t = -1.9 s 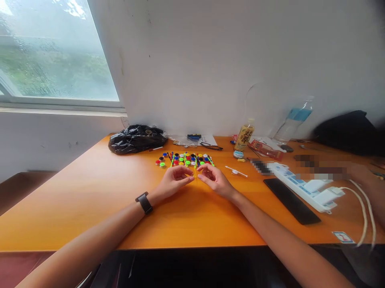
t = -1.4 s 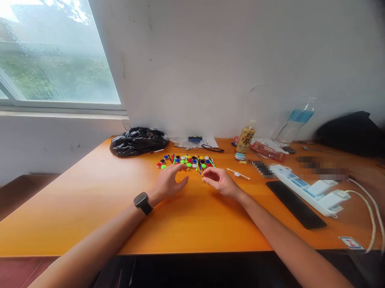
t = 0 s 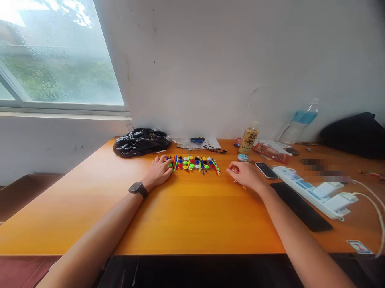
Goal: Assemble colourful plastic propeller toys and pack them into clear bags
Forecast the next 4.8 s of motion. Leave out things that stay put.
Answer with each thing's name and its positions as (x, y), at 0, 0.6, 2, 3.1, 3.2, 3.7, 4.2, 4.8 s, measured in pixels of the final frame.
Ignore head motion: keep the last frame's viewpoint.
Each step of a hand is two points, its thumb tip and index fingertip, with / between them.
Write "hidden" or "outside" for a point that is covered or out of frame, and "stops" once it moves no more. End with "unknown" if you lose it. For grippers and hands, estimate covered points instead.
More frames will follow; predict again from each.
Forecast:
black propeller blade: hidden hidden hidden (201, 184) (202, 185) (204, 176) (200, 182) (198, 189)
left hand: (171, 167)/(175, 163) (164, 161)/(170, 158) (166, 157)/(169, 159) (201, 187)/(201, 185) (202, 189)/(203, 186) (203, 193)/(203, 188) (199, 182)/(198, 179) (198, 188)/(196, 192)
right hand: (228, 170)/(231, 172) (226, 170)/(230, 173) (224, 173)/(226, 175) (200, 192)/(200, 195) (202, 189)/(203, 193) (208, 177)/(208, 180) (200, 184)/(199, 183) (201, 190)/(202, 192)

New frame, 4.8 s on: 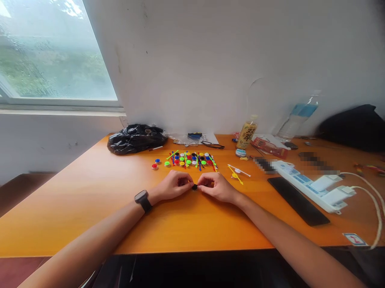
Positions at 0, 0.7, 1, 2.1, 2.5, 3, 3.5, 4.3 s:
green propeller blade: (171, 155) (171, 155) (171, 155) hidden hidden hidden (168, 158) (166, 162)
left hand: (194, 184)/(193, 188) (194, 188)/(194, 191) (193, 177)/(194, 176) (174, 164)/(175, 160) (173, 164)/(172, 161) (170, 163)/(172, 160) (168, 164)/(170, 157) (168, 163)/(167, 163)
right hand: (198, 186)/(199, 188) (197, 187)/(200, 189) (200, 178)/(201, 178) (205, 170)/(205, 179) (204, 171)/(204, 180) (203, 172)/(204, 181) stops

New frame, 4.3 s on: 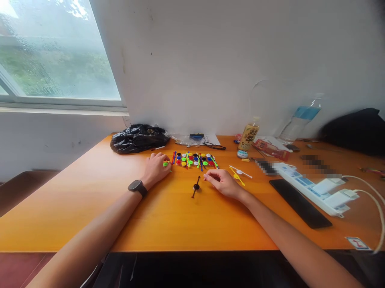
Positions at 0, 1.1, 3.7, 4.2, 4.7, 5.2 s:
black plastic hub: (196, 186) (200, 187) (234, 182) stops
black propeller blade: (196, 186) (198, 187) (241, 182) stops
green plastic hub: (165, 165) hidden (192, 183) (193, 181) (198, 184) (199, 183)
green propeller blade: (168, 162) (172, 170) (197, 188) (195, 198) (194, 180) (199, 182)
left hand: (169, 163)/(169, 163) (169, 166)/(170, 169) (194, 187)/(198, 186) (194, 184)/(194, 182) (197, 186)/(200, 179) (195, 183)/(196, 183)
right hand: (204, 175)/(206, 183) (201, 192)/(198, 190) unknown

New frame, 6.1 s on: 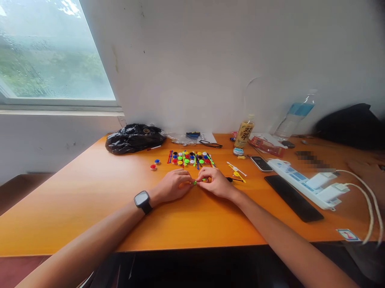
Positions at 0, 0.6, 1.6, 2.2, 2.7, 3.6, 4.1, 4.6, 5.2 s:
left hand: (193, 183)/(196, 185) (193, 182)/(194, 183) (189, 183)/(194, 177) (156, 152)/(158, 153) (162, 156)/(162, 157) (172, 164)/(170, 165) (170, 162)/(170, 163) (167, 161)/(168, 163) (168, 160)/(168, 163)
right hand: (197, 182)/(198, 184) (195, 181)/(197, 181) (198, 172)/(198, 173) (201, 166)/(200, 175) (201, 165)/(200, 174) (199, 169)/(199, 177) (199, 170)/(200, 177) (199, 171)/(200, 178) (198, 172)/(200, 180)

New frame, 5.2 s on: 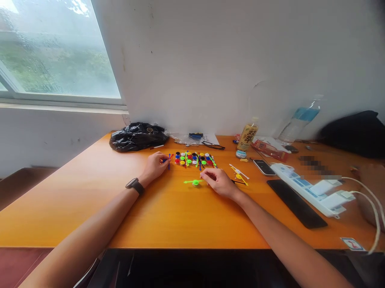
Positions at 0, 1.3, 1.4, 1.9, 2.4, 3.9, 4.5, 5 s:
blue plastic hub: (162, 161) (192, 184) (192, 183) (192, 180) (195, 183) stops
blue propeller blade: (169, 162) (197, 188) (196, 189) (190, 190) (195, 179) (195, 182) stops
left hand: (170, 160)/(170, 163) (199, 188)/(200, 187) (197, 188)/(200, 183) (194, 176)/(192, 184) (196, 181)/(194, 183) (193, 186)/(195, 187) (195, 186)/(193, 183) (177, 163)/(175, 163)
right hand: (201, 174)/(203, 181) (215, 177)/(208, 177) (206, 181)/(201, 181) (197, 188)/(197, 189) (196, 179)/(194, 181) (196, 184)/(197, 184) (196, 181)/(197, 175) (200, 174)/(200, 177)

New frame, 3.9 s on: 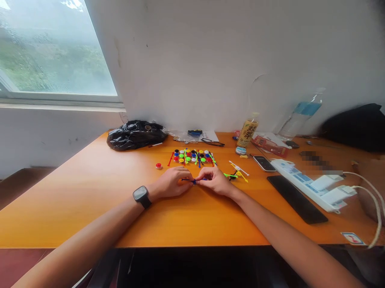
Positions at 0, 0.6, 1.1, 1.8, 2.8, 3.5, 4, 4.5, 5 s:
blue plastic hub: (194, 182) (194, 181) (194, 181) (189, 180) hidden hidden (226, 171) stops
blue propeller blade: (194, 180) (194, 180) (194, 181) (191, 179) (191, 185) (213, 176) (227, 171) stops
red plastic hub: (159, 166) (159, 166) (159, 166) (159, 166) hidden (166, 163) (179, 173) (193, 181) (194, 179)
red propeller blade: (170, 159) (170, 159) (170, 159) (170, 159) (170, 160) (172, 161) (192, 179) stops
left hand: (192, 184)/(194, 185) (194, 184)/(192, 180) (176, 161)/(174, 161) (191, 182)/(195, 180) (170, 162)/(172, 161) (174, 161)/(176, 162) (190, 179)/(192, 175) (194, 184)/(193, 176) (194, 182)/(195, 182)
right hand: (194, 182)/(196, 182) (195, 178)/(196, 173) (199, 172)/(199, 175) (201, 170)/(199, 169) (197, 184)/(192, 186) (223, 169)/(213, 168) (200, 177)/(197, 180) (198, 176)/(198, 179) (196, 178)/(196, 177)

